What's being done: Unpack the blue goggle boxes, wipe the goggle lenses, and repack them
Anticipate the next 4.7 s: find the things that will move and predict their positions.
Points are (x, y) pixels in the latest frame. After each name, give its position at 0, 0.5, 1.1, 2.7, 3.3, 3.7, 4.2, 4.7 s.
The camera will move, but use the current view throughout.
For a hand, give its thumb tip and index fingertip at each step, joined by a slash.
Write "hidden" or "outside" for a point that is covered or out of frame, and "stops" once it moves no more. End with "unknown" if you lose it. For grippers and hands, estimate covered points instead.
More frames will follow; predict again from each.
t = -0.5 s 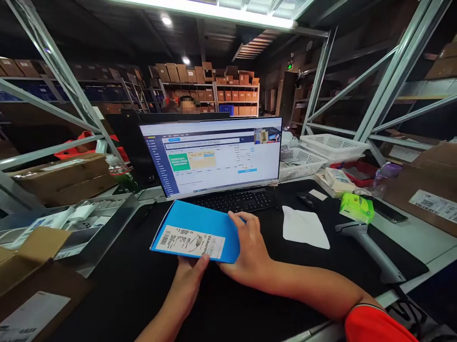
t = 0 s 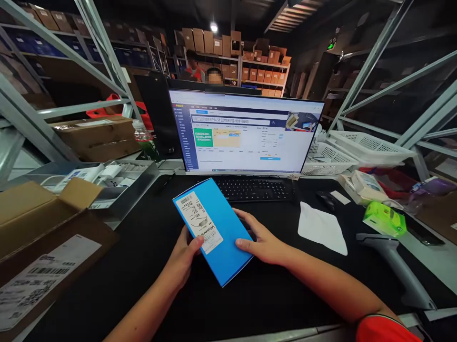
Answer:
blue goggle box: (213, 231) (214, 234) (236, 238) (227, 223) (220, 219) (229, 218) (238, 252) (219, 235)
left hand: (205, 230)/(200, 217) (191, 226)/(201, 218) (197, 233)/(200, 217) (203, 239)/(198, 226) (203, 234)/(200, 220) (194, 233)/(206, 220) (228, 266)/(225, 239) (213, 238)/(208, 223)
right hand: (237, 244)/(232, 210) (235, 246)/(232, 213) (267, 227)/(249, 213) (278, 197)/(260, 184) (273, 213)/(255, 186) (269, 204)/(259, 182) (255, 202)/(250, 195) (237, 250)/(236, 206)

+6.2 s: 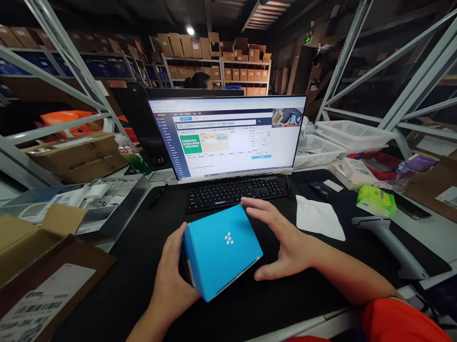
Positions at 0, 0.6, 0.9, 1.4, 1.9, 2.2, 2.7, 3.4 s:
blue goggle box: (221, 251) (210, 251) (210, 250) (199, 259) (203, 251) (201, 253) (205, 253) (195, 260)
left hand: (212, 263)/(183, 224) (232, 267)/(221, 235) (223, 262)/(221, 231) (225, 272)/(228, 247) (204, 268)/(185, 234) (204, 272)/(187, 234) (208, 269)/(189, 230) (226, 279)/(225, 262)
right hand: (257, 284)/(246, 211) (234, 269)/(234, 212) (243, 274)/(233, 212) (242, 296)/(226, 218) (254, 233)/(242, 192) (244, 232)/(226, 233) (250, 257)/(239, 270) (233, 276)/(234, 209)

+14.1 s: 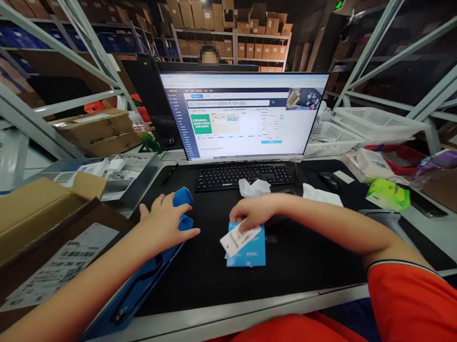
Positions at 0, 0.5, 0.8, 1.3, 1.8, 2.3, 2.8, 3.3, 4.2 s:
blue goggle box: (146, 271) (152, 267) (165, 257) (178, 258) (176, 264) (155, 276) (154, 278) (159, 279) (153, 227)
bunch of blue and white cards and tags: (244, 244) (240, 254) (243, 254) (269, 254) (263, 254) (207, 249) (203, 255) (205, 245) hidden
gray zippered goggle case: (274, 206) (274, 206) (274, 206) (274, 206) (274, 206) (274, 206) (274, 206) (274, 206) (270, 197)
left hand: (193, 228)/(188, 212) (182, 224)/(175, 205) (185, 257)/(170, 235) (193, 266)/(179, 247) (194, 266)/(180, 246) (187, 272)/(173, 252) (190, 279)/(182, 255) (195, 273)/(191, 251) (178, 180)/(161, 170)
right hand: (239, 229)/(234, 227) (247, 250)/(233, 236) (251, 261)/(245, 252) (274, 254)/(269, 240) (269, 257)/(269, 249) (211, 254)/(209, 245) (194, 260)/(197, 244) (213, 274)/(189, 275) (285, 204)/(272, 181)

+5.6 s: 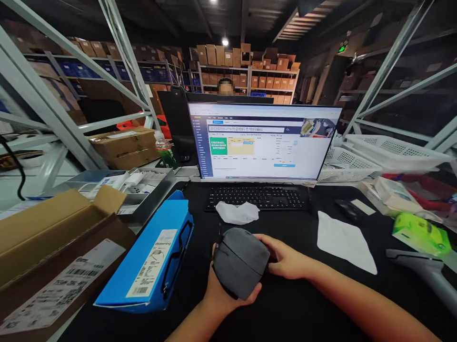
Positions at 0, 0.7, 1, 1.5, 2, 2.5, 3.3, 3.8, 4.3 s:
gray zippered goggle case: (240, 262) (238, 265) (226, 247) (251, 248) (239, 239) (249, 241) (253, 236) (255, 221) (255, 221)
light gray pouch with blue drawstring: hidden hidden hidden hidden hidden (245, 237) (304, 197) (253, 247) (250, 260)
left hand: (257, 286)/(238, 254) (248, 284)/(227, 248) (217, 230)/(216, 228) (261, 258)/(234, 227) (234, 242)/(225, 230) (249, 264)/(241, 234) (249, 255)/(248, 260) (248, 265)/(227, 234) (249, 269)/(247, 251)
right hand: (266, 273)/(247, 237) (249, 283)/(256, 291) (258, 295)/(270, 312) (253, 208)/(257, 224) (257, 245)/(244, 249) (255, 240)/(254, 229) (302, 189)/(300, 186) (269, 235)/(257, 231) (263, 268)/(252, 255)

